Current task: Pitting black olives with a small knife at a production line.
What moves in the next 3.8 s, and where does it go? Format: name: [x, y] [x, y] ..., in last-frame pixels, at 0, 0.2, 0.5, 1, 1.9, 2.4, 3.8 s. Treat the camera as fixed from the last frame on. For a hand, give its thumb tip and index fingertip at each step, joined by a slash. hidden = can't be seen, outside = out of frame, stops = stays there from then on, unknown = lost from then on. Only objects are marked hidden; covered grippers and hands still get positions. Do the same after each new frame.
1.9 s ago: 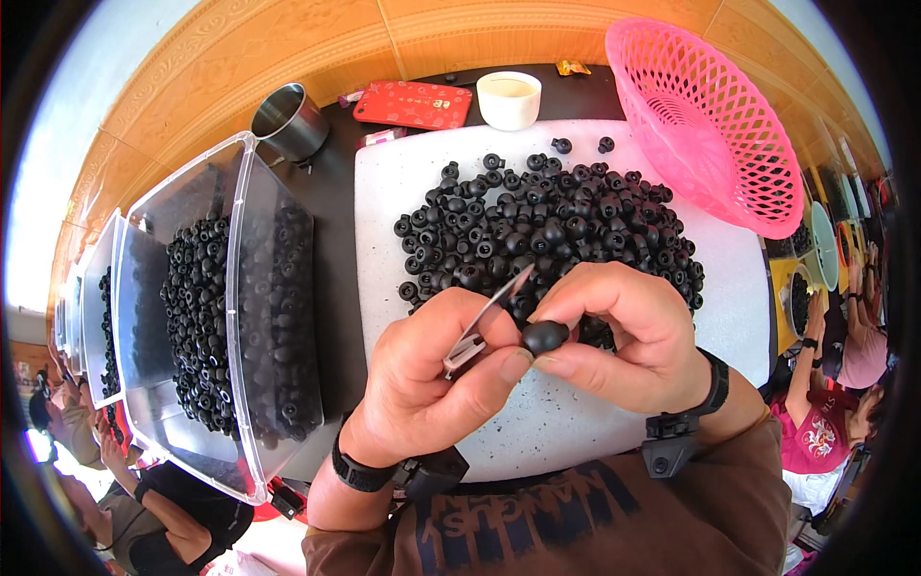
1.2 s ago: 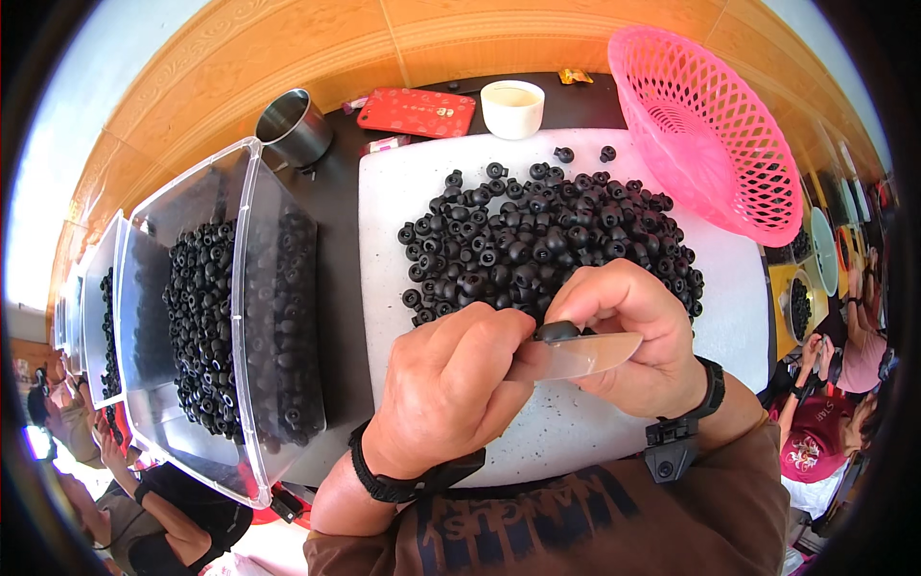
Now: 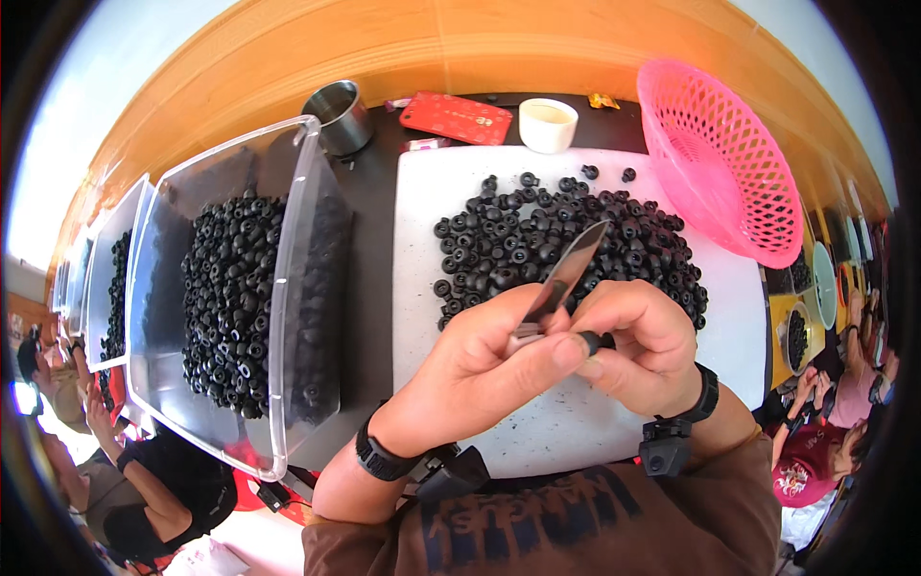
small knife: [545, 305] [537, 289] [509, 371] [370, 210] [393, 224] [504, 279] [516, 311]
black olive: hidden hidden hidden hidden hidden [570, 305] [576, 331]
left hand: [577, 339]/[560, 350] [560, 296]/[559, 334] [519, 266]/[532, 284] [393, 201]/[408, 218] [415, 211]/[430, 227] [550, 326]/[539, 297] [560, 346]/[550, 329]
right hand: [576, 367]/[580, 336] [587, 354]/[591, 319] [303, 348]/[268, 236] [509, 351]/[506, 332] [515, 369]/[500, 350] [594, 305]/[557, 270] [591, 343]/[579, 312]

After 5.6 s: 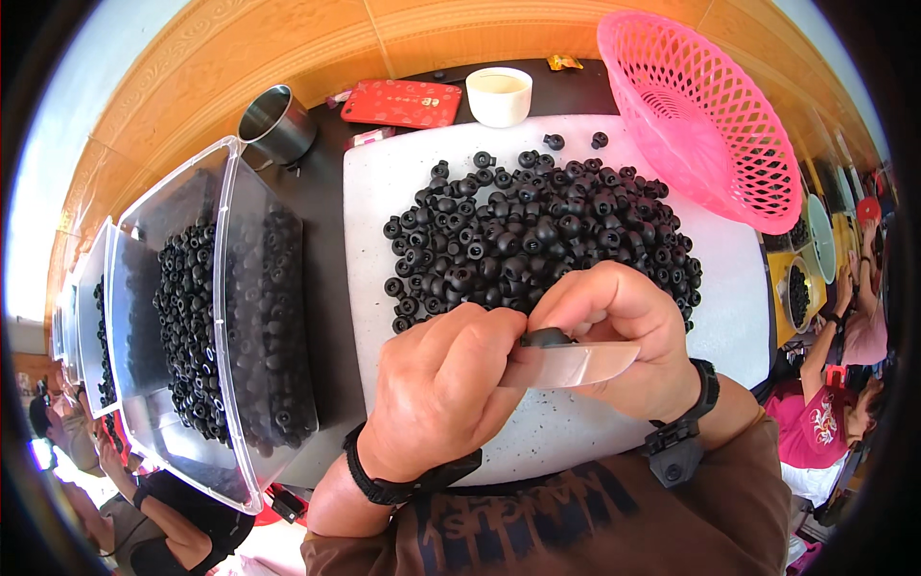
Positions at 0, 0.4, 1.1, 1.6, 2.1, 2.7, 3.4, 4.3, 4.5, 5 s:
small knife: [521, 367] [470, 275] [495, 317] [380, 263] [310, 229] [327, 245] [427, 300] [432, 303] stops
black olive: [544, 338] [549, 442] [555, 353] [143, 406] hidden hidden hidden hidden hidden hidden
black olive: hidden hidden hidden hidden hidden hidden [504, 333] [514, 340] [513, 345] [514, 351]
left hand: [517, 345]/[512, 328] [461, 300]/[462, 276] [528, 343]/[523, 362] [434, 247]/[460, 259] [333, 216]/[348, 225] [355, 228]/[372, 241] [487, 329]/[473, 317] [480, 341]/[488, 327] [482, 352]/[486, 326] [475, 345]/[487, 329]
right hand: [559, 374]/[554, 326] [545, 462]/[541, 430] [544, 382]/[545, 346] [180, 415]/[140, 329] [448, 367]/[445, 353] [470, 345]/[445, 315] [532, 330]/[507, 311] [545, 345]/[528, 318] [543, 357]/[525, 325] [515, 383]/[516, 341]

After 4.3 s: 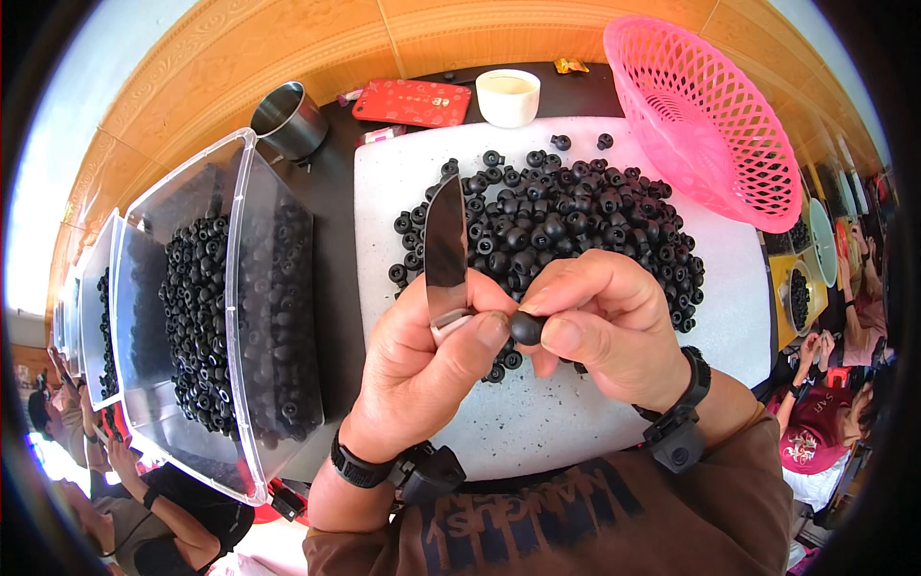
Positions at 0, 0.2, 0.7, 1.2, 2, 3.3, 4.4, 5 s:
small knife: [448, 291] [448, 296] [448, 296] [514, 343] [525, 360] [474, 312] [434, 261] hidden
black olive: [527, 327] [525, 331] [526, 338] [539, 317] [552, 332] [544, 357] hidden hidden
left hand: [493, 327]/[501, 314] [496, 338]/[499, 313] [488, 332]/[500, 317] [514, 328]/[513, 311] [521, 338]/[516, 319] [514, 341]/[510, 352] [465, 261]/[470, 273] unknown
right hand: [557, 332]/[541, 305] [554, 343]/[538, 311] [527, 370]/[528, 328] [548, 362]/[556, 316] [548, 366]/[556, 318] [535, 385]/[545, 341] [564, 110]/[560, 104] [606, 156]/[601, 156]

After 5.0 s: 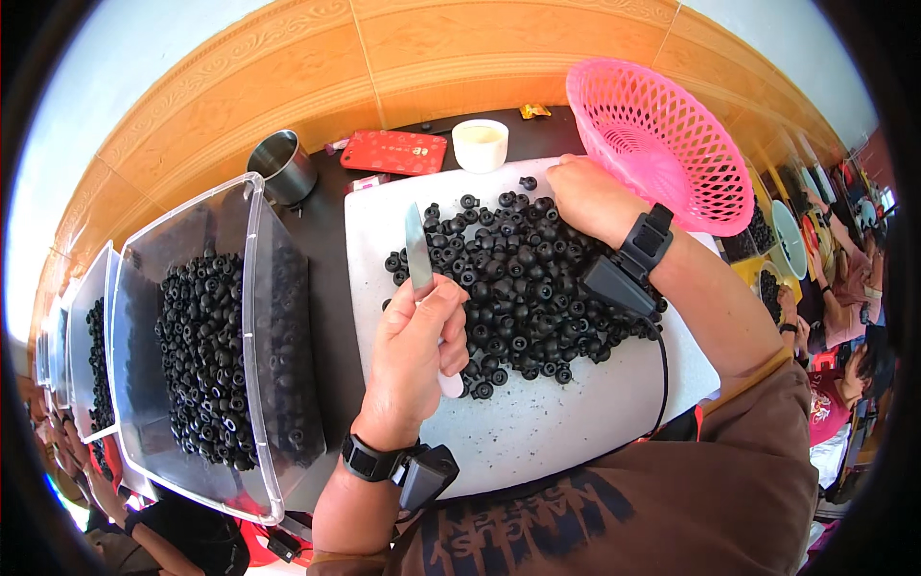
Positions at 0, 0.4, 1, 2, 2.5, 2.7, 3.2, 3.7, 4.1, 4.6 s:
small knife: hidden hidden [469, 325] [493, 359] [501, 367] [502, 368] [504, 374] [448, 314] [450, 324] [462, 329]
black olive: [557, 185] [558, 186] [510, 319] [519, 319] [522, 329] [523, 329] [525, 340] [542, 339] [528, 351] [523, 347]
right hand: [568, 191]/[564, 191] [566, 192]/[558, 183] [528, 309]/[514, 302] [537, 338]/[520, 308] [541, 354]/[524, 314] [542, 353]/[525, 317] [538, 366]/[525, 329] [550, 363]/[535, 327] [543, 370]/[525, 336] [531, 369]/[520, 340]

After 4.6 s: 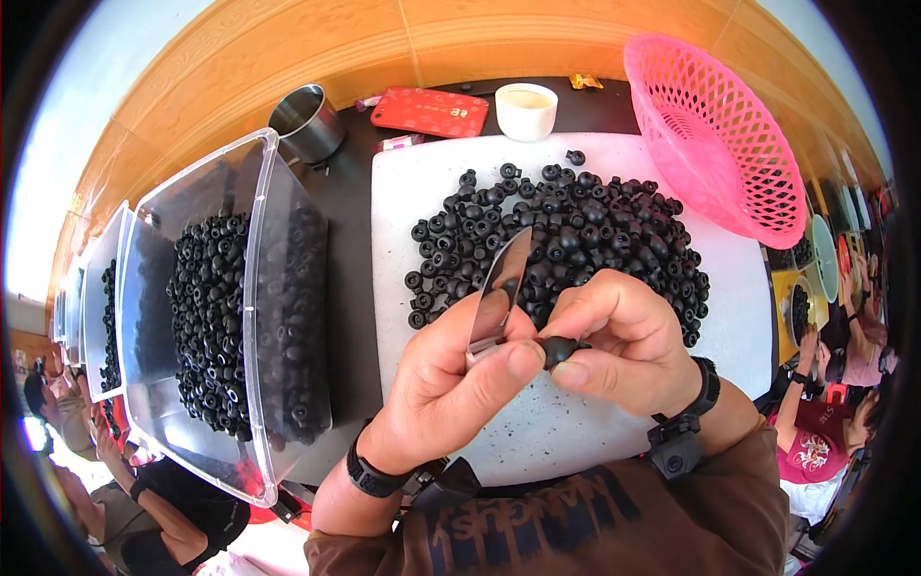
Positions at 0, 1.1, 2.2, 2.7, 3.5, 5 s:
small knife: [489, 321] [413, 213] [379, 252] [381, 251] [449, 303] [489, 320]
black olive: hidden hidden hidden hidden [562, 316] [555, 345]
left hand: [533, 355]/[523, 356] [444, 245]/[461, 243] [400, 238]/[416, 240] [408, 242]/[418, 248] [501, 333]/[494, 321] [515, 351]/[528, 339]
right hand: [561, 375]/[553, 341] [238, 434]/[204, 358] [524, 398]/[521, 389] [541, 411]/[546, 402] [599, 293]/[559, 278] [574, 366]/[565, 324]

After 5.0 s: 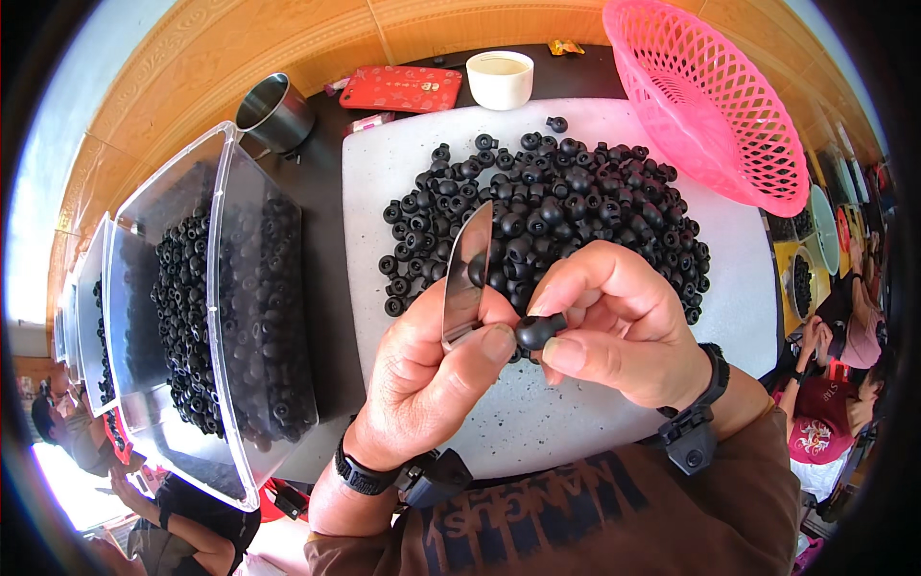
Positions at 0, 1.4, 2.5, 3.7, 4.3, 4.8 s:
small knife: [462, 305] [527, 358] [533, 345] [530, 372] [536, 381] [520, 320]
black olive: [537, 331] [555, 324] [557, 372] [557, 343] [555, 349] [550, 359]
left hand: [493, 339]/[507, 325] [524, 341]/[517, 329] [522, 335]/[515, 323] [539, 364]/[524, 345] [520, 366]/[520, 343] [503, 336]/[510, 322]
right hand: [559, 354]/[547, 308] [560, 364]/[566, 315] [559, 402]/[557, 384] [574, 362]/[563, 322] [575, 365]/[561, 328] [567, 385]/[559, 341]

